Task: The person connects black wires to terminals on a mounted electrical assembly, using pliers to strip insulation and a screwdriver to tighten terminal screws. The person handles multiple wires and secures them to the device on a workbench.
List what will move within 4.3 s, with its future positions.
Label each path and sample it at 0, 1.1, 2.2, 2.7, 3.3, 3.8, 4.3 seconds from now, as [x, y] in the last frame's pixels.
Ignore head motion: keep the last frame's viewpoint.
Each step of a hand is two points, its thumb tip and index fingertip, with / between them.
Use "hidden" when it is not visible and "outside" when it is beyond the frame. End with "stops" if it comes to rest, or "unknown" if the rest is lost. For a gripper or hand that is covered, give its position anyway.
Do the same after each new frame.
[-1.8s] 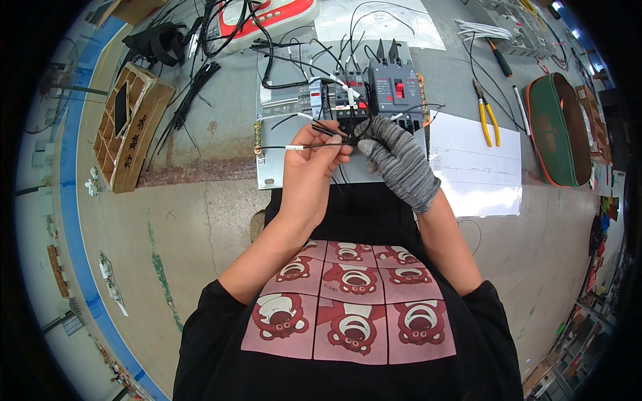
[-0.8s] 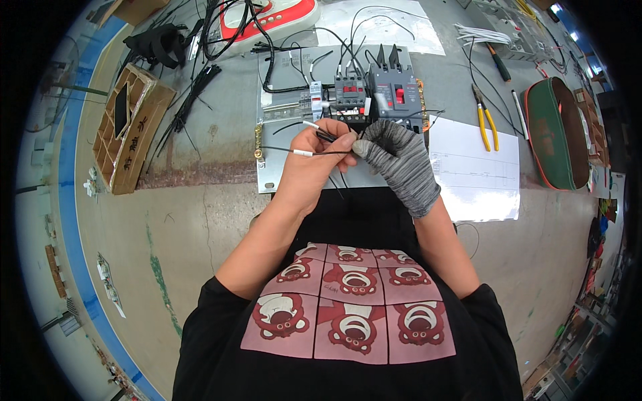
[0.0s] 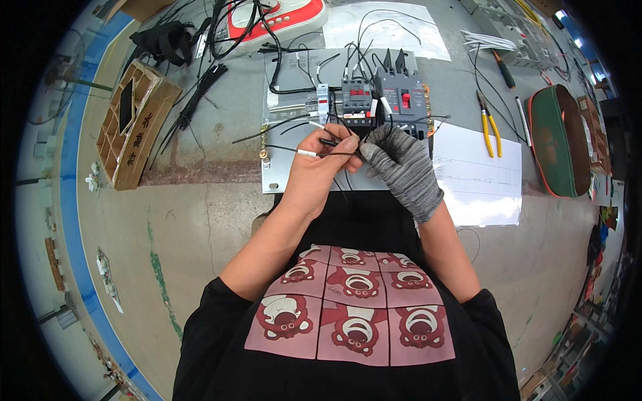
left hand: [352, 141]/[348, 140] [352, 144]/[347, 138] [347, 145]/[339, 133] [343, 148]/[342, 141] [345, 126]/[340, 130] [346, 133]/[344, 128] [348, 148]/[353, 138]

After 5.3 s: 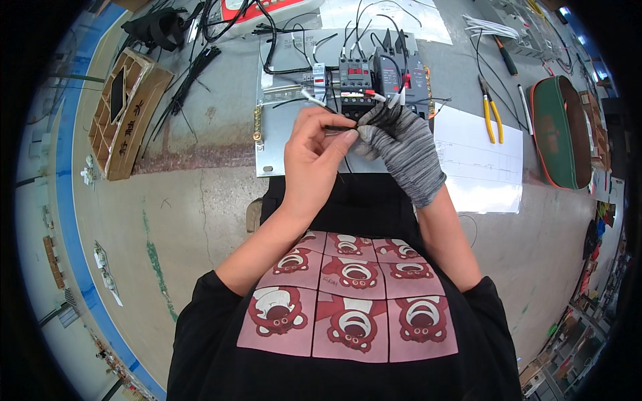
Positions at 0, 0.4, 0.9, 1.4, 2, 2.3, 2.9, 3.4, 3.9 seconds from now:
black wire bundle with white sleeves: [351, 124] [352, 123] [362, 107] [365, 117] [359, 118] [361, 118] [358, 112] [358, 113] [353, 116]
yellow-handled pliers: [490, 106] [490, 106] [490, 106] [489, 104] [518, 148] [387, 189] [373, 180] [376, 184] [486, 151]
white paper sheet with printed table: [478, 161] [478, 161] [478, 161] [478, 161] [477, 170] [468, 178] stops
left hand: [354, 136]/[352, 125] [347, 125]/[345, 126] [349, 119]/[350, 119] [347, 109]/[357, 111] [336, 103]/[353, 111] [337, 101]/[354, 109] [338, 105]/[355, 113] [344, 106]/[358, 114] [342, 113]/[345, 111]
right hand: [362, 130]/[363, 125] [367, 128]/[366, 122] [364, 131]/[365, 124] [484, 126]/[502, 119] [500, 155]/[489, 147] [397, 221]/[363, 210] [386, 193]/[342, 199] [380, 193]/[351, 209] [470, 156]/[476, 154]

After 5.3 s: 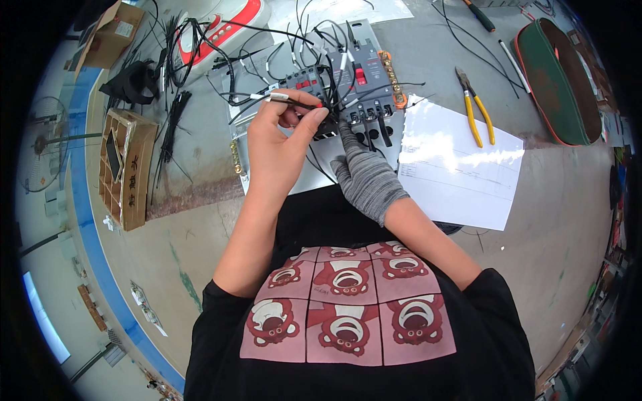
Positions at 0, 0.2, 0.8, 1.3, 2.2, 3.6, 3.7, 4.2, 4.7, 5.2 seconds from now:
black wire bundle with white sleeves: [321, 110] [324, 111] [322, 110] [324, 129] [318, 137] [313, 133] [312, 133] [313, 137] [316, 139] [313, 133]
left hand: [320, 113]/[315, 106] [316, 113]/[314, 106] [314, 112]/[314, 107] [325, 134]/[320, 129] [278, 141]/[288, 129] [268, 136]/[282, 127] [264, 135]/[278, 123] [254, 134]/[271, 120] [266, 138]/[276, 125] [262, 131]/[256, 124]
right hand: [341, 164]/[347, 126] [339, 162]/[345, 125] [339, 124]/[340, 113] [344, 123]/[343, 113] [346, 132]/[344, 120] [341, 131]/[343, 119] stops

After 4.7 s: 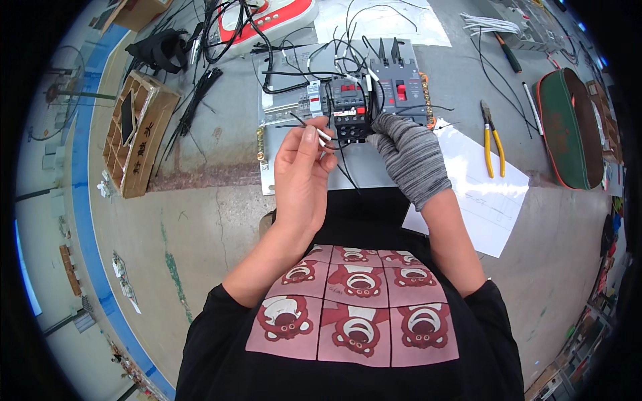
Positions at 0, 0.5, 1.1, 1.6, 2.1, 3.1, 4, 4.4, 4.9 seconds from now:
black wire bundle with white sleeves: [351, 141] [349, 135] [351, 138] [350, 139] [357, 143] [349, 142] [351, 149] [351, 158] [349, 156]
left hand: [308, 129]/[319, 119] [304, 122]/[298, 114] [316, 135]/[304, 120] [304, 131]/[309, 128] [320, 141]/[327, 142] [305, 135]/[307, 131] [312, 134]/[311, 135] [314, 134]/[318, 139] [315, 128]/[325, 137]
right hand: [373, 137]/[378, 126] [372, 138]/[376, 129] [373, 138]/[378, 128] [373, 144]/[376, 132] [377, 145]/[377, 132] [374, 151]/[374, 144] [375, 166]/[375, 152] stops

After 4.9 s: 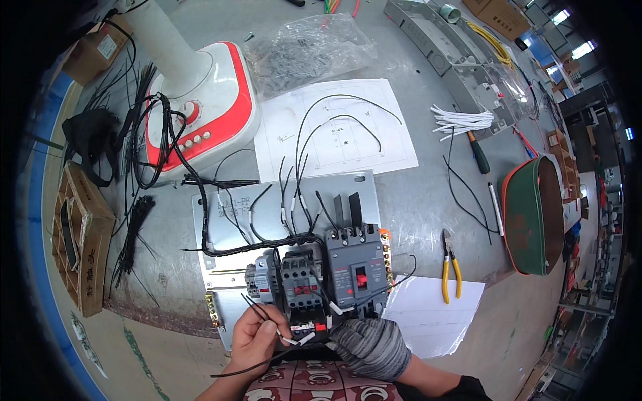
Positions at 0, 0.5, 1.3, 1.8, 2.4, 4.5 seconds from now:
left hand: [271, 321]/[282, 322] [272, 328]/[282, 328] [280, 343]/[271, 331] [266, 335]/[269, 328] [292, 340]/[281, 337] [129, 57]/[136, 32]

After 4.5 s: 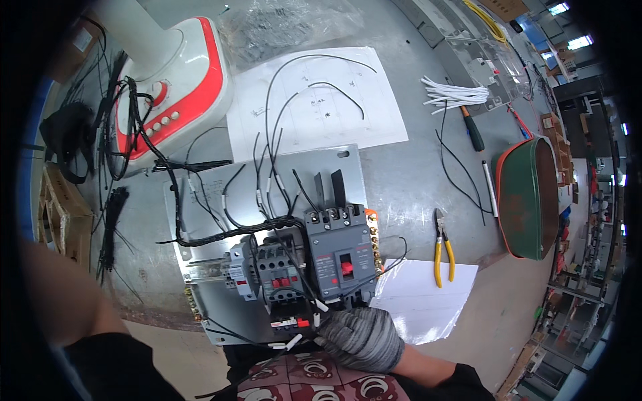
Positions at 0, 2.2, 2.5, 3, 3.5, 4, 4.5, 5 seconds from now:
black wire bundle with white sleeves: [298, 342] [297, 336] [293, 341] [295, 337] [296, 335] [289, 327] [294, 306] [292, 319]
pair of long curved black wires: [285, 86] [285, 86] [285, 86] [291, 69] [268, 66] [279, 91] stops
left hand: [86, 44]/[97, 18] [87, 101]/[96, 86] [81, 81]/[93, 64] [294, 115]/[292, 102] [258, 92]/[265, 78] [243, 101]/[264, 77] [236, 338]/[240, 319] [260, 331]/[254, 326]
right hand: [327, 343]/[317, 325] [325, 337]/[313, 321] [327, 340]/[316, 325] [323, 337]/[317, 324] [320, 336]/[316, 323] [318, 328]/[320, 318] [316, 311]/[317, 301] [319, 313]/[315, 299]

